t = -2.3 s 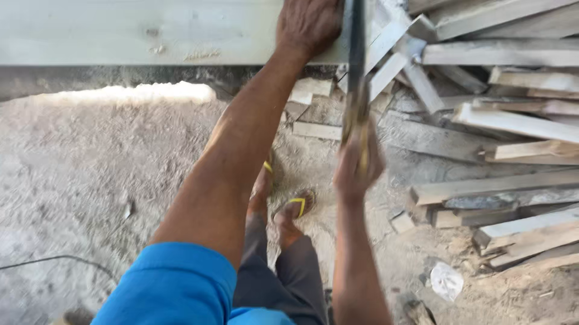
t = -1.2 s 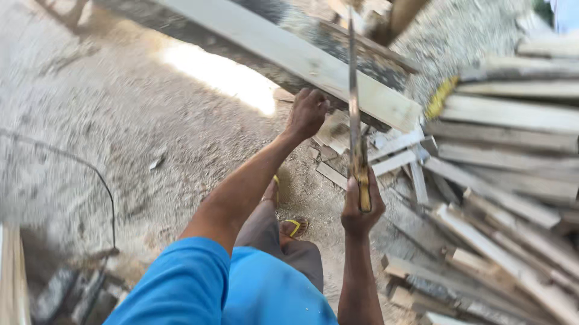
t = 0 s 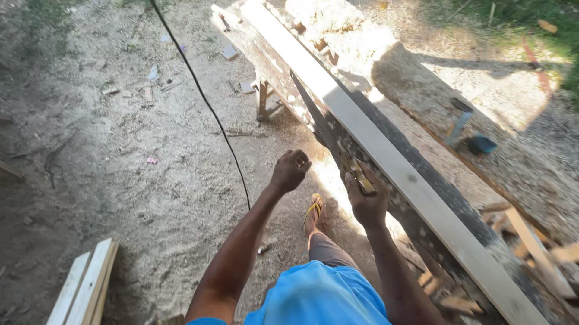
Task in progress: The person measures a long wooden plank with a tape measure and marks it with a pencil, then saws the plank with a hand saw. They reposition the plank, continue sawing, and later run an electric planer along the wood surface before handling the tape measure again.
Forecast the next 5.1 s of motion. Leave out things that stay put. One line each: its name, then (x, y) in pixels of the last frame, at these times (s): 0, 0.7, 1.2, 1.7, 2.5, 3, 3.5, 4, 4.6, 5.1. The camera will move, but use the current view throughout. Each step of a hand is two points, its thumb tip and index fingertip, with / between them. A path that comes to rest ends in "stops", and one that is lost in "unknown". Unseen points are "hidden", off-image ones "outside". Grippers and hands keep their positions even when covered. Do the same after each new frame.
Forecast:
hand saw with wooden handle: (331, 137) outside outside outside outside outside (212, 6) (212, 7) (200, 16) (199, 17)
long pale wooden plank: (389, 162) (389, 162) (389, 162) (326, 74) (293, 81) (274, 62) (259, 45) stops
left hand: (310, 163)/(306, 162) (265, 57)/(263, 55) (249, 21)/(255, 5) (249, 36)/(270, 21) (221, 37)/(243, 25) (228, 27)/(237, 22) (237, 19)/(237, 21) stops
right hand: (350, 177)/(358, 162) (280, 24)/(287, 18) outside outside outside (175, 2)/(188, 6) (184, 14)/(197, 21) (183, 15)/(198, 23) (166, 23)/(180, 26) (165, 24)/(178, 26)

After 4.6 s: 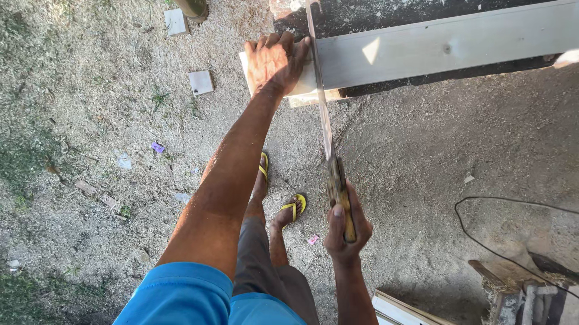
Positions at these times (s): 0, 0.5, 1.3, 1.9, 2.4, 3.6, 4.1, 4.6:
hand saw with wooden handle: (327, 128) (327, 131) (325, 101) (332, 142) (331, 142) (325, 90) (327, 100) (329, 114)
right hand: (340, 205)/(348, 180) (341, 207)/(348, 184) (336, 169)/(342, 149) (345, 219)/(352, 198) (345, 215)/(350, 195) (333, 154)/(342, 134) (338, 168)/(342, 147) (340, 182)/(347, 164)

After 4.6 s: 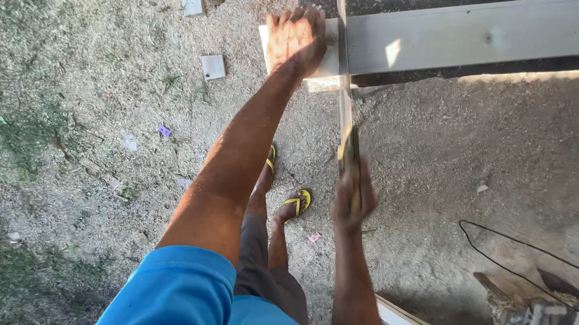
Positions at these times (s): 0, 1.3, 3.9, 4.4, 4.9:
hand saw with wooden handle: (346, 104) (349, 72) (353, 124) (354, 135) (352, 140)
left hand: (321, 18)/(316, 21) (323, 16)/(318, 18) (333, 33)/(326, 19) unknown
right hand: (351, 178)/(360, 160) (353, 137)/(360, 118) (358, 192)/(364, 169) (362, 208)/(368, 191) (358, 211)/(365, 191)

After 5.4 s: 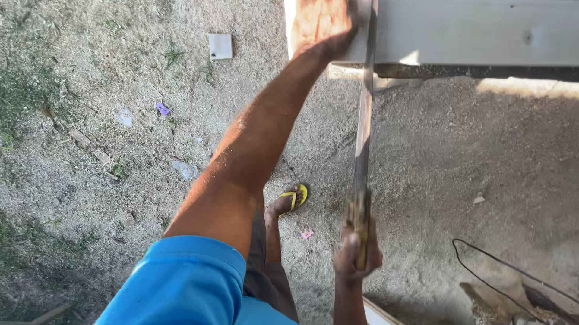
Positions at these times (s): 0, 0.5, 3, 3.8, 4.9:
hand saw with wooden handle: (363, 144) (363, 145) (364, 140) (375, 72) (310, 63)
right hand: (360, 208)/(369, 190) (354, 214)/(360, 207) (361, 208)/(366, 188) (373, 124)/(379, 104) (306, 135)/(324, 113)

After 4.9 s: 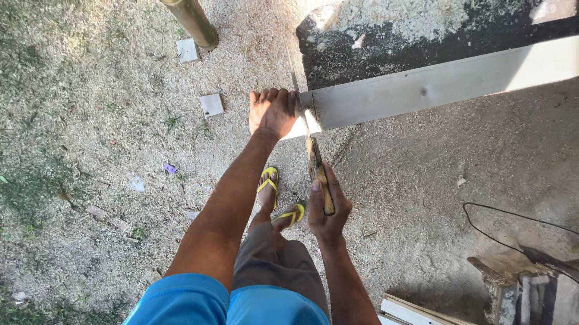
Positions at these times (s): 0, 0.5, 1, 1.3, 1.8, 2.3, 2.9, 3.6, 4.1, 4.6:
hand saw with wooden handle: (308, 134) (311, 149) (303, 116) (315, 173) (315, 174) (318, 179) (307, 128) (314, 136) (312, 131) (312, 130)
right hand: (318, 183)/(325, 163) (323, 208)/(330, 186) (312, 166)/(318, 147) (329, 229)/(338, 206) (329, 230)/(338, 207) (332, 231)/(338, 208) (318, 175)/(324, 155) (318, 182)/(324, 166) (318, 174)/(326, 153) (317, 163)/(319, 149)

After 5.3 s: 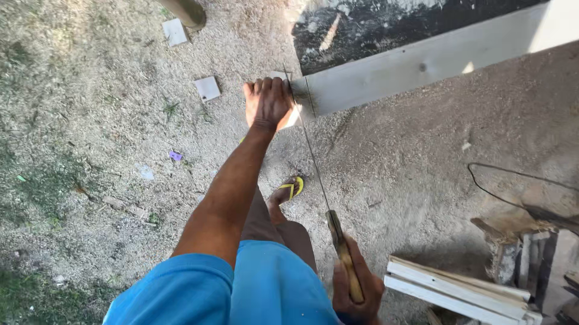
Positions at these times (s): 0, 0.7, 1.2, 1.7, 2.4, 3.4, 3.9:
hand saw with wooden handle: (322, 190) (298, 102) (303, 114) (303, 121) (304, 114) (303, 112) (299, 100)
right hand: (339, 244)/(347, 218) (304, 141)/(308, 124) (308, 151)/(310, 136) (313, 159)/(316, 139) (311, 154)/(313, 141) (312, 154)/(312, 141) (309, 144)/(309, 136)

